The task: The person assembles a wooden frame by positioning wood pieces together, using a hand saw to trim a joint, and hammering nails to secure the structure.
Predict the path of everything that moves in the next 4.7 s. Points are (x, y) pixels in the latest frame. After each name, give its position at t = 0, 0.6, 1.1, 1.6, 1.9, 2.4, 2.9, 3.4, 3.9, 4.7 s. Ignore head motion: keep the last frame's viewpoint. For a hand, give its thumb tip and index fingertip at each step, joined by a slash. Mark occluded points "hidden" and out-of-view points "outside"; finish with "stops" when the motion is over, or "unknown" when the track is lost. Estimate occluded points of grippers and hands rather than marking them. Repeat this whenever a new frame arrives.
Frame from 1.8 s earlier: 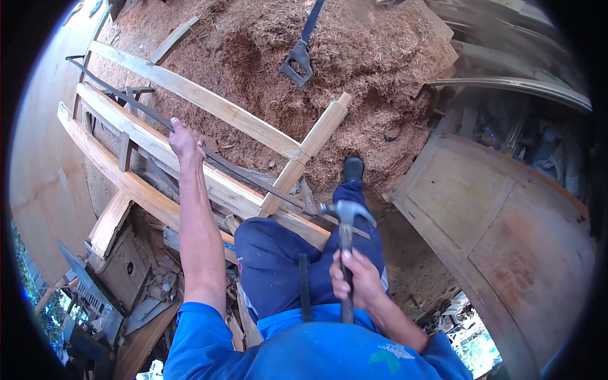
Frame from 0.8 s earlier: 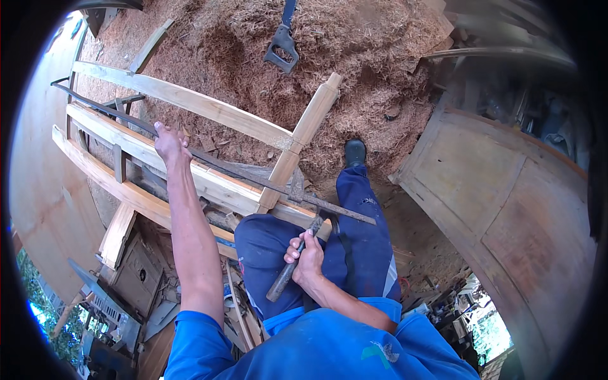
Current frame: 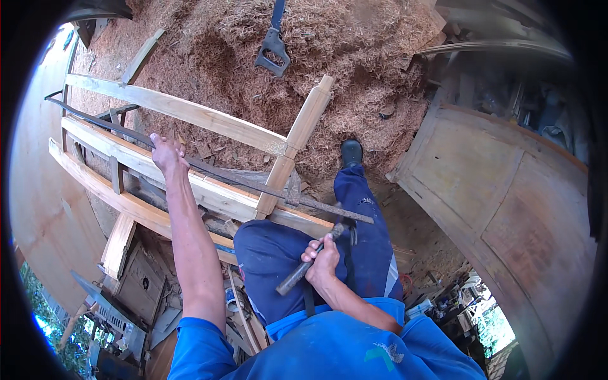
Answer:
claw hammer: (317, 253) (307, 249) (303, 249) (312, 245) (314, 248) (311, 250) (244, 233) (220, 208) (192, 222) (193, 214)
long metal bar clamp: (198, 164) (193, 162) (196, 163) (196, 163) (195, 163) (197, 166) (173, 152) stops
left hand: (151, 134)/(163, 138) (153, 132)/(164, 136) (153, 134)/(165, 138) (152, 135)/(164, 139) (154, 136)/(167, 140) (153, 137)/(166, 140) (141, 150)/(156, 145) (176, 176)/(179, 180) (157, 208)/(162, 216) (175, 192)/(172, 188)
right hand: (322, 232)/(317, 239) (313, 230)/(311, 239) (321, 228)/(315, 235) (312, 225)/(310, 235) (312, 228)/(308, 237) (307, 232)/(307, 241) (231, 235)/(240, 237) (211, 214)/(213, 214) (203, 235)/(202, 219) (208, 249)/(198, 229)

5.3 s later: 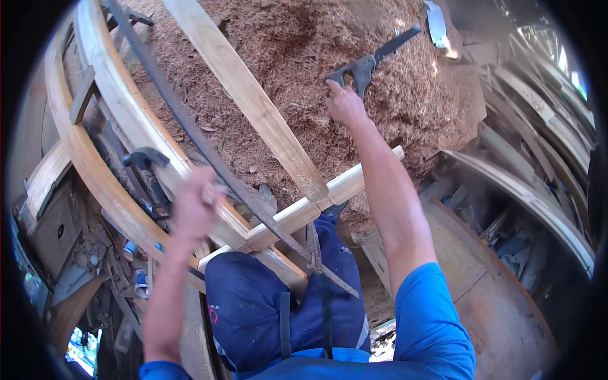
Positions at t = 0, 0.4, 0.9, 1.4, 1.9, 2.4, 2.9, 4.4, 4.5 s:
hand saw: (366, 65) (366, 69) (368, 71) (388, 133) (405, 233) (360, 242) (363, 224) (354, 228) (351, 221)
left hand: (219, 186)/(217, 163) (319, 208)/(308, 201) (309, 200)/(295, 187) (288, 185)/(286, 179) (199, 154)/(180, 140) (206, 160)/(209, 148) (211, 159)/(210, 153) (210, 157)/(207, 158) (211, 157)/(208, 158)
right hand: (336, 99)/(332, 83) (334, 92)/(330, 74) (334, 79)/(340, 65) (443, 141)/(449, 139) (385, 289)/(407, 255) (367, 292)/(374, 267) (364, 261)/(366, 242) (357, 243)/(352, 229) (357, 247)/(352, 232)

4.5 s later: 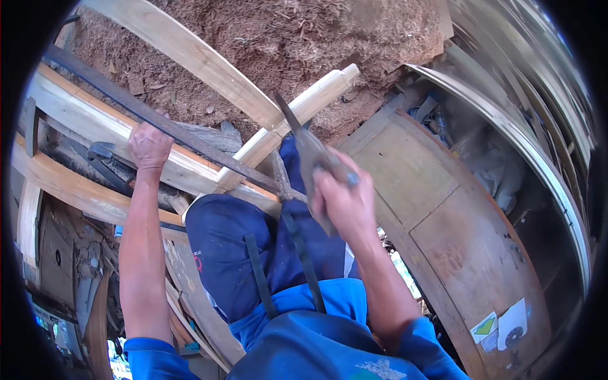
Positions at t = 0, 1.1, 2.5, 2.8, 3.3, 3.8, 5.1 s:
hand saw: (309, 147) (299, 137) (308, 158) (300, 141) (310, 157) (370, 241) (294, 179)
left hand: (165, 114)/(163, 116) (163, 116)/(161, 115) (168, 112)/(164, 112) (167, 114)/(164, 113) (168, 114)/(161, 119) (166, 111)/(165, 114) (280, 141)/(263, 140)
right hand: (321, 171)/(315, 155) (309, 161)/(300, 152) (318, 186)/(312, 161) (315, 167)/(308, 144) (330, 190)/(323, 168) (400, 309)/(411, 262) (323, 225)/(305, 180)

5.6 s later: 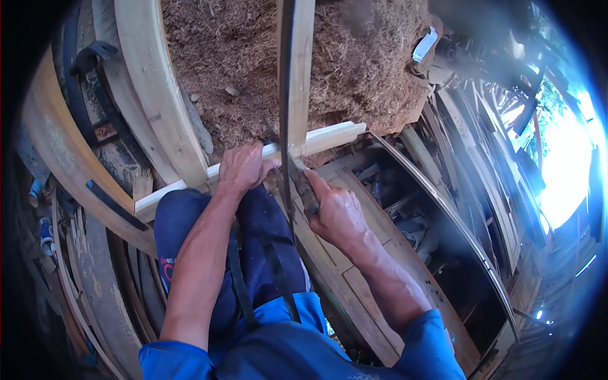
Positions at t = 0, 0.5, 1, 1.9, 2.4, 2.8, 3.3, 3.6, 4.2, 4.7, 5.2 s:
claw hammer: (101, 90) (101, 90) (101, 90) (101, 90) (101, 90) (101, 90) (101, 90) (101, 90) (101, 90) (101, 90) (79, 109)
hand saw: (297, 177) (294, 183) (306, 200) (298, 195) (283, 171) (295, 193) (284, 169) (320, 215) (399, 77) (360, 72) (360, 72)
left hand: (276, 157)/(256, 148) (267, 166)/(252, 159) (265, 168)/(249, 162) (269, 165)/(250, 154) (268, 166)/(250, 157) (266, 166)/(248, 157) (265, 161)/(247, 151) (271, 161)/(250, 153) (295, 136)/(280, 120) (295, 141)/(282, 134) (279, 135)/(270, 128)
right hand: (318, 214)/(313, 173) (323, 238)/(318, 192) (333, 250)/(328, 205) (323, 253)/(323, 210) (307, 212)/(308, 184) (322, 245)/(322, 200) (311, 209)/(313, 190) (351, 272)/(351, 239) (393, 107)/(401, 86) (112, 143)/(110, 113) (71, 153)/(66, 93)

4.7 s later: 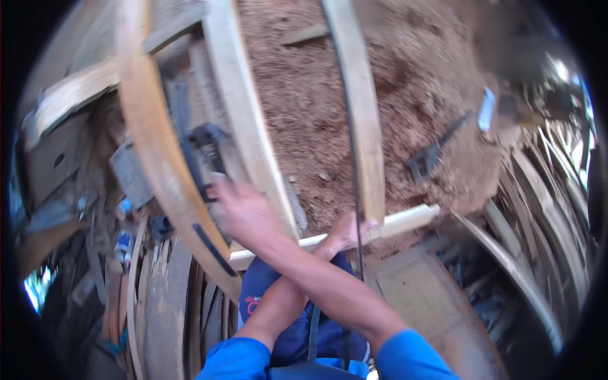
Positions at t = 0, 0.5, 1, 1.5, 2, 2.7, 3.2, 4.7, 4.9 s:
claw hammer: (212, 160) (200, 172) (396, 305) (383, 289) (385, 289) (399, 297) (392, 298) (440, 167) (454, 181)
hand saw: (433, 152) (433, 152) (433, 152) (433, 152) (433, 152) (433, 152) (433, 152) (440, 149) (454, 162)
left hand: (374, 222)/(364, 216) (361, 217)/(353, 211) (359, 218)/(355, 208) (355, 221)/(350, 212) (364, 220)/(358, 214) (354, 199)/(343, 199) (349, 222)/(339, 209) (300, 177)/(287, 167) (297, 178)/(285, 169)
right hand: (222, 203)/(222, 181) (186, 199)/(184, 155) (403, 291)/(401, 291) (386, 275)/(385, 278) (389, 272)/(387, 275) (405, 290)/(398, 283) (394, 294)/(389, 287) (440, 181)/(445, 171) (454, 193)/(460, 184)

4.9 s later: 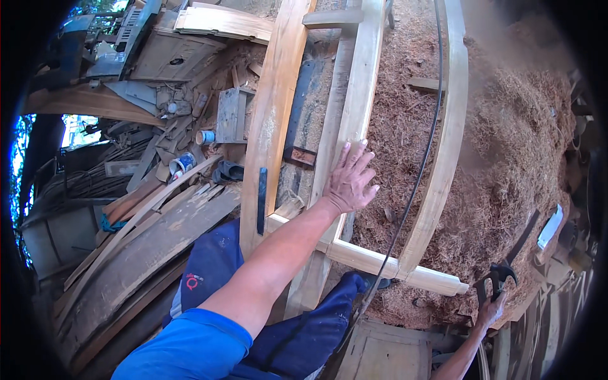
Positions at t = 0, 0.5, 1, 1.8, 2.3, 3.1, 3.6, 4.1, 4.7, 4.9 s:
claw hammer: (498, 287) outside outside outside (270, 366) (240, 310) (214, 329) (165, 290) (185, 266) (171, 269)
hand saw: (507, 264) (486, 376) outside outside (206, 351) (161, 305) (143, 281) (108, 224) hidden hidden
small dark phone: (302, 157) (302, 157) (312, 162) (330, 172) hidden hidden hidden hidden hidden hidden
left hand: (376, 188)/(371, 175) (349, 168)/(354, 155) (323, 171)/(330, 161) (325, 187)/(328, 162) (244, 258)/(243, 227) (300, 357)/(318, 328) (205, 285)/(221, 263) (183, 250)/(198, 238) (187, 207)/(200, 194) (185, 194)/(197, 181)
right hand: (491, 298)/(501, 291) outside outside outside (253, 357)/(275, 364) (235, 315)/(241, 313) (204, 328)/(220, 330) (161, 298)/(169, 296) (180, 260)/(190, 264) (166, 265)/(175, 266)

